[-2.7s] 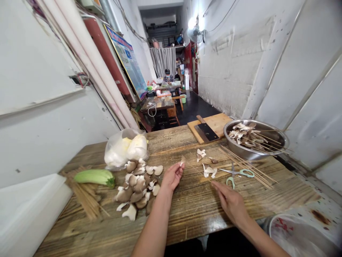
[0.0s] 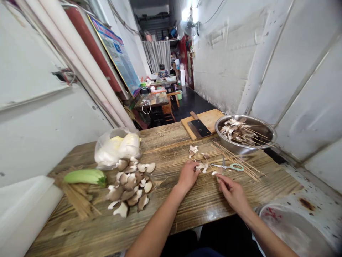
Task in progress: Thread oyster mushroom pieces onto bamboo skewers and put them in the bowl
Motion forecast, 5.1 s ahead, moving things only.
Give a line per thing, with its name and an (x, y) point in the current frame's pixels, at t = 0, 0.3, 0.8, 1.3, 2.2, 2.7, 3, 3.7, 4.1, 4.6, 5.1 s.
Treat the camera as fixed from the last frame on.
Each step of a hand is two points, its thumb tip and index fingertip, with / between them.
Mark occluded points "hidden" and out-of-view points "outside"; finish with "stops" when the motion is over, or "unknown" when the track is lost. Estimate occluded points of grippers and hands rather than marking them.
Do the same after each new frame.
bamboo skewer: (217, 177) (216, 177) (203, 177) (193, 178) (194, 177) (193, 177) (194, 177) (193, 177) (194, 177) (196, 177) (217, 168)
brown-capped oyster mushroom piece: (216, 173) (214, 173) (205, 173) (195, 175) (196, 175) (196, 174) (196, 175) (196, 174) (196, 174) (197, 174) (220, 164)
small oyster mushroom piece: (199, 167) (199, 167) (185, 161) (177, 161) (179, 160) (178, 160) (179, 161) (180, 161) (179, 160) (185, 165) (212, 162)
left hand: (201, 172)/(202, 166) (201, 171)/(202, 168) (185, 163)/(185, 164) (178, 161)/(175, 161) (179, 161)/(178, 160) (178, 161)/(177, 160) (178, 162)/(178, 160) (180, 162)/(179, 162) (179, 160)/(179, 161) (187, 166)/(186, 167) (190, 166)/(191, 166)
right hand: (219, 181)/(215, 176) (217, 182)/(214, 176) (208, 184)/(203, 178) (198, 185)/(191, 180) (199, 185)/(193, 179) (199, 186)/(192, 179) (200, 185)/(192, 179) (199, 185)/(191, 179) (200, 185)/(192, 179) (200, 183)/(192, 178) (220, 175)/(216, 167)

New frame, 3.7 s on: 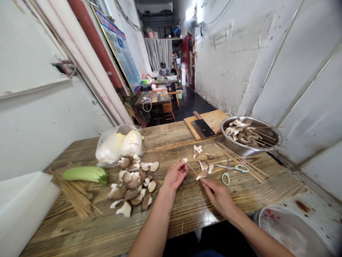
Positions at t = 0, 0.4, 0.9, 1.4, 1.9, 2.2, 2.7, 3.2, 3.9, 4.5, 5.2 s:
bamboo skewer: (199, 178) (200, 177) (202, 178) (223, 169) (223, 174) (207, 181) (205, 178) (202, 181) stops
brown-capped oyster mushroom piece: (201, 175) (202, 175) (203, 174) (226, 165) (226, 172) (208, 178) (207, 174) (205, 179) (207, 177) (205, 178) (204, 177)
small oyster mushroom piece: (185, 161) (185, 160) (190, 165) (217, 163) (216, 169) (201, 177) (199, 174) (197, 180) (199, 177) (197, 179) (197, 178)
large fan-shaped oyster mushroom piece: (203, 165) (203, 165) (203, 165) (203, 165) (199, 160) (185, 161) (183, 165) (185, 162) (189, 160) (187, 158) (190, 161)
left hand: (185, 162)/(184, 161) (185, 160)/(184, 161) (193, 167)/(191, 167) (195, 167)/(196, 167) (202, 162)/(200, 162) (185, 164)/(184, 163) (187, 166)/(181, 157) (185, 163)/(180, 158) (188, 166)/(187, 161) (183, 163)/(183, 162) (183, 165)/(184, 163)
right hand: (205, 186)/(197, 180) (206, 186)/(198, 179) (206, 184)/(198, 178) (226, 176)/(222, 168) (227, 182)/(222, 176) (212, 189)/(205, 182) (211, 184)/(204, 178) (209, 189)/(201, 184) (211, 187)/(203, 182) (209, 188)/(201, 182) (208, 187)/(200, 181)

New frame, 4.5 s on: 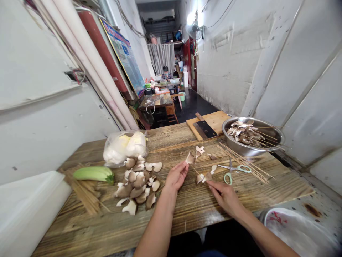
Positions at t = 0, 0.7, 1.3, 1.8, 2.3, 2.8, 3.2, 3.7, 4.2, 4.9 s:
bamboo skewer: (204, 180) (204, 179) (205, 178) (205, 176) (243, 174) (234, 177) (212, 183) (209, 182) stops
brown-capped oyster mushroom piece: (207, 178) (206, 177) (205, 175) (206, 172) (246, 171) (237, 174) (215, 179) (212, 178) stops
small oyster mushroom piece: (199, 178) (199, 178) (198, 176) (199, 174) (237, 169) (228, 173) (207, 180) (204, 179) stops
large fan-shaped oyster mushroom piece: (190, 158) (193, 161) (196, 162) (201, 166) (241, 163) (234, 166) (211, 172) (207, 171) stops
slender pale oyster mushroom piece: (213, 169) (213, 169) (213, 169) (213, 169) (213, 169) (211, 168) (194, 163) stops
left hand: (185, 163)/(185, 162) (186, 165)/(186, 163) (191, 165)/(191, 165) (199, 169)/(198, 170) (211, 168)/(212, 169) (212, 175)/(211, 172) (197, 165)/(195, 165) (193, 162)/(191, 164) (191, 162)/(191, 162) (194, 164)/(193, 165)
right hand: (211, 188)/(204, 182) (210, 186)/(203, 181) (209, 185)/(201, 179) (208, 182)/(201, 176) (247, 182)/(241, 173) (240, 185)/(232, 178) (217, 190)/(209, 183) (214, 189)/(206, 183) stops

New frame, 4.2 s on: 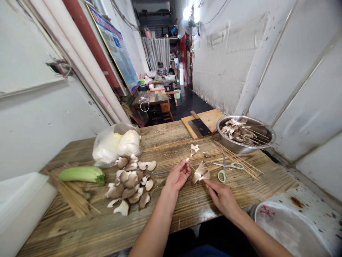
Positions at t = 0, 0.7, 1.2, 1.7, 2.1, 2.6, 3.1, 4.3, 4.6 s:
bamboo skewer: (203, 179) (203, 179) (206, 172) (221, 173) (215, 175) (201, 179) stops
brown-capped oyster mushroom piece: (206, 176) (206, 175) (208, 168) (224, 170) (218, 170) (203, 174) stops
large fan-shaped oyster mushroom piece: (201, 169) (201, 168) (201, 170) (217, 168) (211, 170) (198, 174) stops
slender pale oyster mushroom piece: (187, 161) (189, 162) (195, 168) (211, 164) (205, 168) (190, 175) stops
thin brown oyster mushroom piece: (192, 153) (192, 153) (192, 153) (192, 151) (191, 156) (182, 162) (182, 163) (186, 162) (187, 160)
left hand: (185, 161)/(185, 161) (189, 162)/(188, 163) (188, 160)/(188, 159) (195, 155)/(192, 155) (196, 156)/(191, 155) (185, 164)/(182, 163) (186, 164)/(184, 164) (185, 162)/(185, 161) (185, 162)/(185, 159)
right hand: (208, 187)/(200, 181) (207, 185)/(200, 180) (210, 178)/(203, 172) (225, 180)/(219, 172) (220, 182)/(213, 176) (206, 186)/(199, 180) stops

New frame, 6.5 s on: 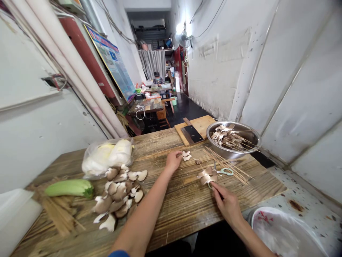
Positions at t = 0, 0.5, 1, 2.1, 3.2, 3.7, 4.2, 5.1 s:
bamboo skewer: (211, 183) (211, 183) (199, 183) (194, 185) (192, 187) (192, 185) stops
brown-capped oyster mushroom piece: (213, 178) (213, 179) (201, 179) (195, 182) (193, 183) (194, 181) (195, 182) (192, 180)
large fan-shaped oyster mushroom piece: (208, 174) (208, 175) (196, 176) (191, 179) (188, 180) (189, 178) (191, 178) (188, 177)
thin brown oyster mushroom piece: (201, 175) (201, 175) (188, 178) (184, 181) (181, 182) hidden hidden hidden
white-stemmed oyster mushroom piece: (184, 153) (188, 154) (174, 164) (171, 164) (168, 168) (170, 164) (172, 164) (170, 162)
left hand: (182, 157)/(184, 153) (188, 156)/(191, 157) (175, 165)/(173, 162) (168, 167)/(170, 167) (171, 170)/(171, 169) (171, 165)/(169, 162) (173, 169)/(175, 160) (169, 165)/(169, 163)
right hand: (215, 190)/(209, 182) (216, 190)/(210, 183) (205, 190)/(198, 184) (198, 192)/(193, 186) (196, 194)/(190, 187) (197, 192)/(192, 186) (198, 191)/(192, 186) (196, 192)/(189, 185)

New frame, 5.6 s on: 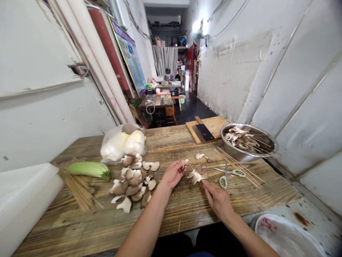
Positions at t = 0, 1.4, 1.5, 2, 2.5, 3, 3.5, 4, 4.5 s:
bamboo skewer: (201, 180) (201, 180) (201, 180) (223, 181) (226, 182) (210, 182) (203, 182) stops
brown-capped oyster mushroom piece: (204, 176) (203, 176) (203, 175) (226, 178) (229, 179) (211, 178) (205, 178) stops
large fan-shaped oyster mushroom piece: (198, 172) (197, 173) (197, 172) (221, 172) (224, 174) (206, 174) (200, 174) stops
white-stemmed oyster mushroom piece: (185, 163) (190, 172) (190, 171) (214, 170) (217, 171) (199, 173) (192, 174) stops
small white oyster mushroom piece: (199, 156) (199, 156) (199, 156) (199, 156) (198, 158) (186, 163) (184, 163) (184, 167) (178, 168)
left hand: (185, 162)/(184, 162) (193, 170)/(190, 171) (191, 168)/(191, 168) (196, 162)/(196, 158) (198, 157)/(198, 156) (187, 163)/(186, 160) (183, 163)/(183, 160) (185, 166)/(185, 162) (180, 167)/(173, 173)
right hand: (207, 188)/(200, 181) (205, 187)/(199, 180) (204, 187)/(198, 179) (227, 190)/(222, 181) (230, 191)/(224, 183) (214, 190)/(208, 182) (208, 190)/(202, 181) stops

